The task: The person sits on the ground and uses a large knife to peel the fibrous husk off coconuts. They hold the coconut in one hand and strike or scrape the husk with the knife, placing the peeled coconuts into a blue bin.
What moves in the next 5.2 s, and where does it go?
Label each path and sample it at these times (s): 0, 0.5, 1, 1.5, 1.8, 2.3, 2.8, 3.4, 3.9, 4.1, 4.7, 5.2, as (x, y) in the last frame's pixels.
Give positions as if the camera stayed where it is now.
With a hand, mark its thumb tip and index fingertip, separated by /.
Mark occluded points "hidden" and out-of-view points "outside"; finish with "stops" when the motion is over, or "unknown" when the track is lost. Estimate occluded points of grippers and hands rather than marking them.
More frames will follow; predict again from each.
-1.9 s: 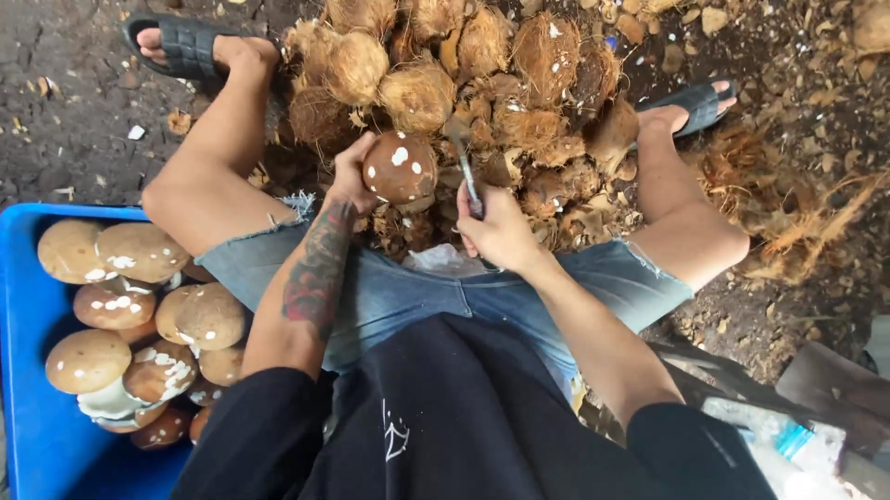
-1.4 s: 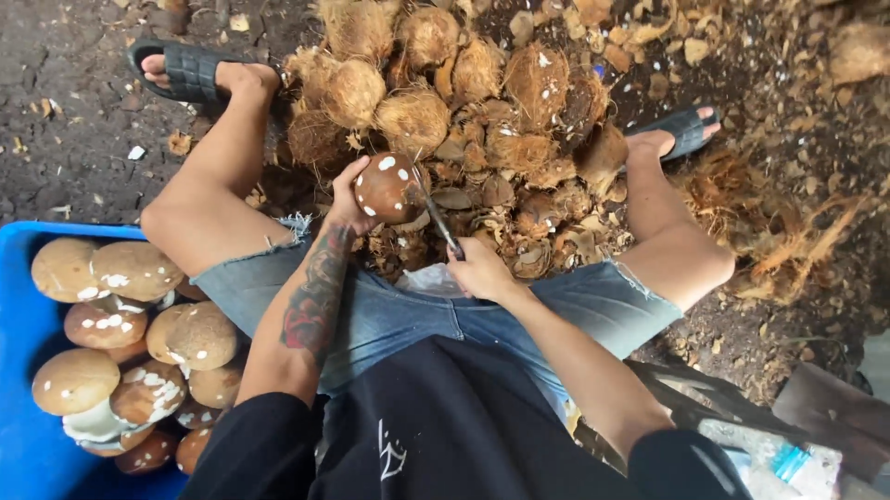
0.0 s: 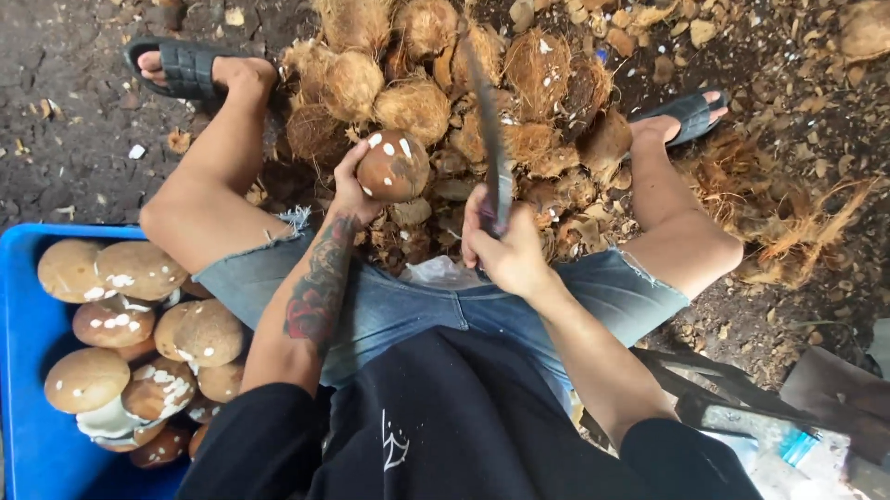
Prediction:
curved knife: (492, 153) (488, 190) (447, 209) (429, 201) (421, 202) (543, 180) (429, 197) (438, 209) (449, 199) (434, 206) (493, 189) (433, 210)
brown coconut with white spots: (392, 167) (382, 162) (382, 168) (378, 160) (377, 157) (375, 155) (387, 153) (375, 148) (393, 173) (389, 166) (359, 145) (382, 181)
left hand: (365, 144)/(385, 144) (345, 137)/(379, 136) (356, 136)/(380, 139) (355, 135)/(381, 138) (342, 126)/(373, 130) (347, 126)/(366, 130) (368, 136)/(373, 123) (348, 134)/(352, 99) (375, 146)/(391, 138) (374, 149)/(387, 122) (332, 135)/(348, 119) (364, 150)/(394, 137)
right hand: (467, 238)/(470, 245) (473, 226)/(473, 250) (451, 248)/(453, 257) (449, 243)/(448, 254) (439, 259)/(444, 248) (460, 254)/(468, 257) (441, 250)/(440, 238) (444, 274)/(449, 276) (465, 245)/(462, 250) (453, 264)/(450, 260) (450, 280)/(456, 285) (453, 260)/(454, 259)

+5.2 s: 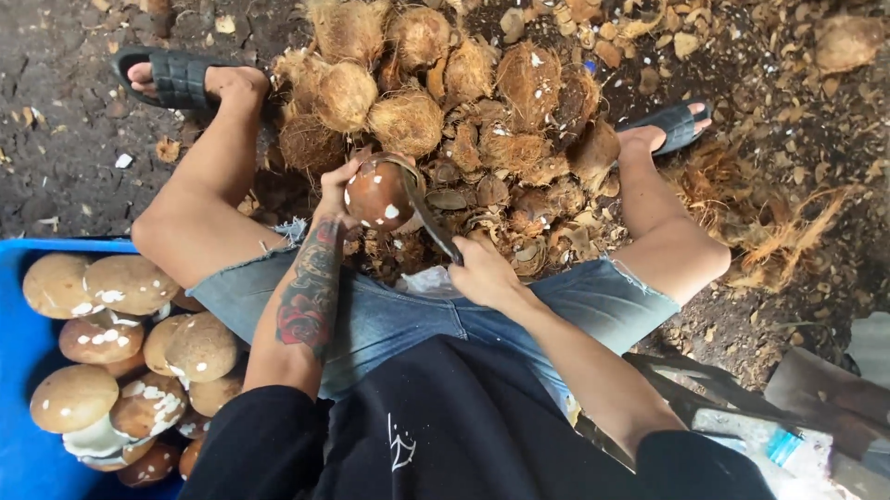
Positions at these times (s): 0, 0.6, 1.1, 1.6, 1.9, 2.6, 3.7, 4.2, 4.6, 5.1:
curved knife: (432, 222) (463, 273) (469, 206) (440, 215) (425, 253) (436, 211) (451, 204) (460, 205) (417, 215) (411, 227)
left hand: (364, 163)/(393, 149) (380, 151)/(382, 162) (363, 144)/(403, 137) (376, 148)/(384, 160) (376, 146)/(384, 164) (380, 152)/(390, 163) (374, 153)/(392, 157) (373, 149)/(393, 156) (368, 148)/(388, 155) (365, 154)/(388, 157)
right hand: (452, 271)/(453, 270) (452, 286)/(455, 292) (468, 259)/(469, 257) (448, 262)/(450, 252) (446, 254)/(448, 246) (455, 257)/(452, 248) (448, 243)/(446, 240) (450, 238)/(450, 238) (439, 242)/(446, 238) (442, 274)/(445, 245)

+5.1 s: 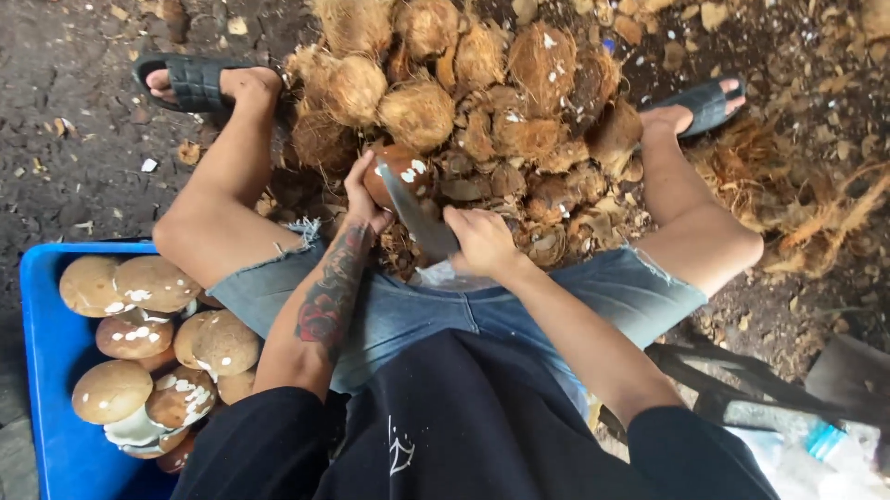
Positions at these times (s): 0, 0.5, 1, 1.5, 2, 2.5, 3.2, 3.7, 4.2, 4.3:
curved knife: (421, 222) (427, 216) (436, 223) (429, 217) (431, 223) (443, 222) (487, 196) (482, 185) (478, 203) (468, 185)
left hand: (374, 150)/(397, 152) (378, 151)/(403, 155) (384, 150)/(407, 157) (383, 154)/(401, 156) (370, 147)/(388, 153) (380, 154)/(400, 160) (370, 153)/(397, 146) (372, 144)/(399, 150) (360, 143)/(399, 148) (350, 138)/(407, 138)
right hand: (453, 269)/(457, 239) (454, 266)/(455, 235) (463, 267)/(457, 229) (454, 261)/(460, 239) (451, 263)/(457, 241) (454, 251)/(460, 236) (484, 220)/(483, 233) (472, 212)/(473, 227) (473, 229)/(473, 231) (480, 226)/(481, 214)

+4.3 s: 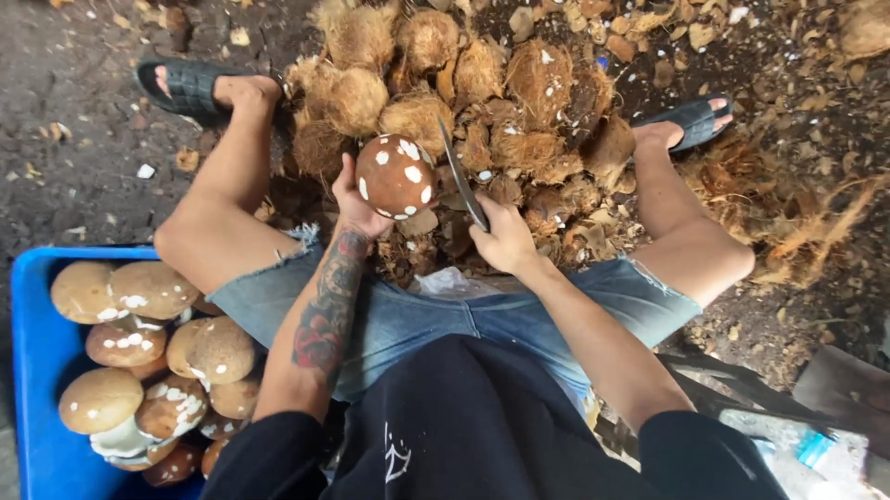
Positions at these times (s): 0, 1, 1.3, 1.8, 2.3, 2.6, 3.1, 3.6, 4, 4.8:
curved knife: (464, 187) (475, 204) (456, 200) (446, 193) (459, 185) (439, 197) (468, 103) (463, 97) (459, 113) (459, 113)
brown coconut with white spots: (395, 176) (405, 180) (380, 177) (418, 163) (404, 173) (400, 180) (396, 182) (402, 177) (323, 148) (186, 292)
left hand: (350, 139)/(405, 140) (376, 148)/(403, 151) (342, 139)/(379, 143) (386, 141)/(407, 144) (374, 137)/(407, 143) (369, 148)/(394, 153) (369, 154)/(391, 163) (375, 150)/(399, 157) (253, 149)/(310, 121) (110, 340)/(162, 288)
right hand: (476, 228)/(477, 217) (471, 238)/(471, 240) (456, 243)/(462, 217) (459, 238)/(458, 215) (474, 233)/(473, 217) (462, 241)/(462, 233) (469, 148)/(486, 124) (457, 132)/(464, 114) (315, 175)/(335, 97) (229, 308)/(177, 246)

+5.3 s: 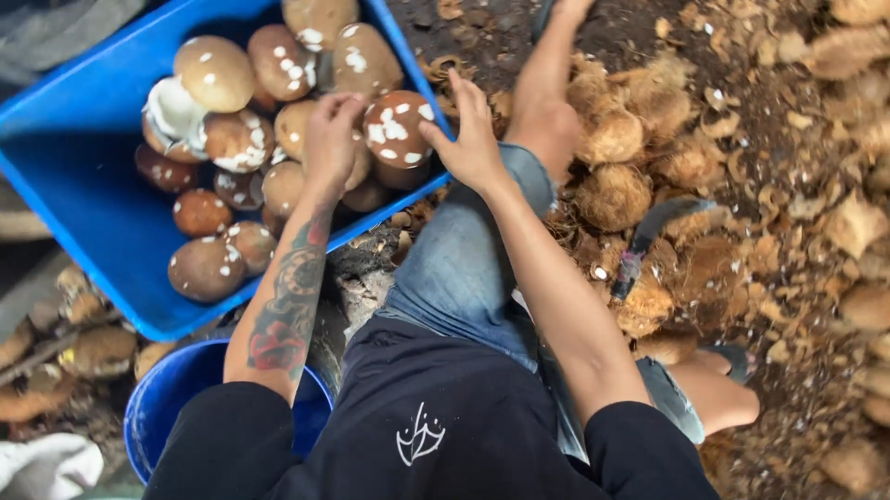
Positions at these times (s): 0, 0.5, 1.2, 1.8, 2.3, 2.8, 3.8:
curved knife: (647, 233) (647, 233) (632, 228) (682, 258) (584, 274) (592, 274) (690, 244)
pale fibrous coconut: (609, 136) (609, 136) (606, 131) (666, 157) (580, 227) (582, 220) (597, 243)
left hand: (358, 92)/(365, 92) (631, 121)/(635, 128) (624, 153)/(583, 109) (671, 129)/(670, 115) (596, 211)/(591, 192) (597, 203)/(591, 184) (614, 210)/(606, 219)
right hand: (424, 123)/(454, 68) (733, 215)/(733, 207) (600, 274)/(626, 266) (626, 291)/(636, 285) (548, 303)/(547, 309) (555, 304)/(551, 311) (631, 239)/(641, 230)

